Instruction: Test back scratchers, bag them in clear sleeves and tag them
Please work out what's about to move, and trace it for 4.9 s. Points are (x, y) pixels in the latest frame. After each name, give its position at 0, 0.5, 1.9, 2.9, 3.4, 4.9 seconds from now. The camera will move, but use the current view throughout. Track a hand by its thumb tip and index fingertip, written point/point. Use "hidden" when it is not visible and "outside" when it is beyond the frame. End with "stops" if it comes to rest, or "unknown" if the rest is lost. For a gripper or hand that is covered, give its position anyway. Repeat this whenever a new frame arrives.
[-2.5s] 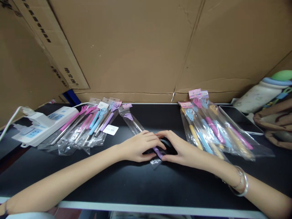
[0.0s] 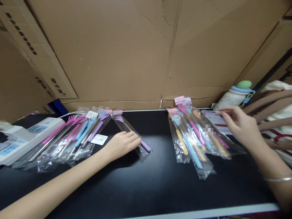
purple back scratcher in clear sleeve: (134, 132) (142, 140) (143, 139) (143, 136) (140, 133) (142, 133)
left hand: (139, 142)/(136, 144) (146, 156)/(144, 155) (141, 158)/(143, 155) (142, 157)/(141, 158) (142, 154)/(138, 156) (142, 152)/(138, 156)
right hand: (222, 115)/(219, 111) (161, 167)/(148, 152) (155, 174)/(148, 157) (152, 157)/(152, 160) (152, 153)/(152, 157) (152, 153)/(152, 156)

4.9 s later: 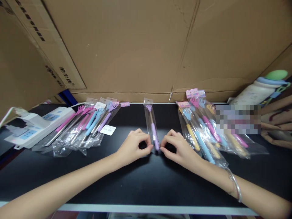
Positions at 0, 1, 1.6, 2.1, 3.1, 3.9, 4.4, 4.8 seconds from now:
purple back scratcher in clear sleeve: (152, 127) (151, 126) (152, 127) (156, 131) (155, 134) stops
left hand: (152, 146)/(148, 149) (152, 145)/(148, 146) (152, 143)/(152, 142) (155, 154)/(160, 147) (155, 157)/(158, 153) (148, 142)/(154, 132) (146, 140)/(151, 128) (145, 140)/(152, 130)
right hand: (162, 148)/(162, 150) (162, 149)/(163, 146) (164, 149)/(165, 151) (164, 153)/(166, 155) (167, 157)/(162, 151) (167, 141)/(161, 127) stops

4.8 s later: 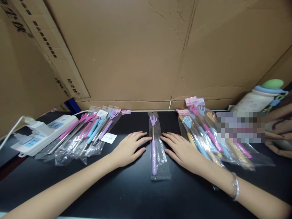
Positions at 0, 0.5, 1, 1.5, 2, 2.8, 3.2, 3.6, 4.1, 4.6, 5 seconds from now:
purple back scratcher in clear sleeve: (154, 143) (154, 143) (154, 143) (154, 143) (154, 143) (154, 143) (153, 144) (152, 148) (155, 152) stops

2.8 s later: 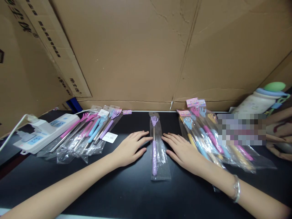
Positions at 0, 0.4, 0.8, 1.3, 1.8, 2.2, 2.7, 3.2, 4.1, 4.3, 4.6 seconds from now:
purple back scratcher in clear sleeve: (155, 144) (154, 144) (153, 148) (155, 153) (155, 152) (156, 153) (156, 156) stops
small pink and white tag: (127, 112) (127, 112) (127, 112) (127, 112) (127, 112) (127, 112) (129, 112) (138, 112) (158, 112) stops
left hand: (145, 149)/(153, 138) (146, 149)/(155, 142) (147, 154)/(155, 140) (143, 150)/(154, 145) (146, 149)/(151, 148) (138, 133)/(143, 130) (129, 114)/(128, 112) (133, 108)/(134, 108) (152, 120)/(153, 115) (150, 120)/(153, 116) (145, 119)/(152, 118)
right hand: (167, 149)/(161, 138) (169, 150)/(158, 141) (166, 154)/(155, 140) (165, 159)/(153, 151) (165, 158)/(151, 150) (166, 158)/(153, 153) (166, 161)/(154, 156) (167, 159)/(154, 157) (160, 113)/(161, 112) (161, 114)/(161, 113) (161, 115)/(162, 113)

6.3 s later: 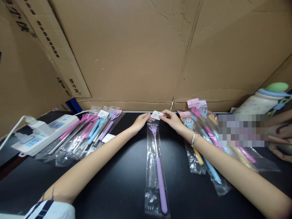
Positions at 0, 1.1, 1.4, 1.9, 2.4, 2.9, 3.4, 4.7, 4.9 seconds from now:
purple back scratcher in clear sleeve: (157, 163) (159, 164) (158, 166) (158, 166) (158, 166) (158, 167) (158, 167) stops
small pink and white tag: (156, 115) (157, 115) (158, 116) (157, 116) (157, 117) (157, 117) (156, 118) (154, 121) (154, 121)
left hand: (151, 112)/(154, 116) (154, 120)/(157, 118) (153, 120)/(156, 118) (153, 121)/(156, 117) (153, 119)/(156, 117) stops

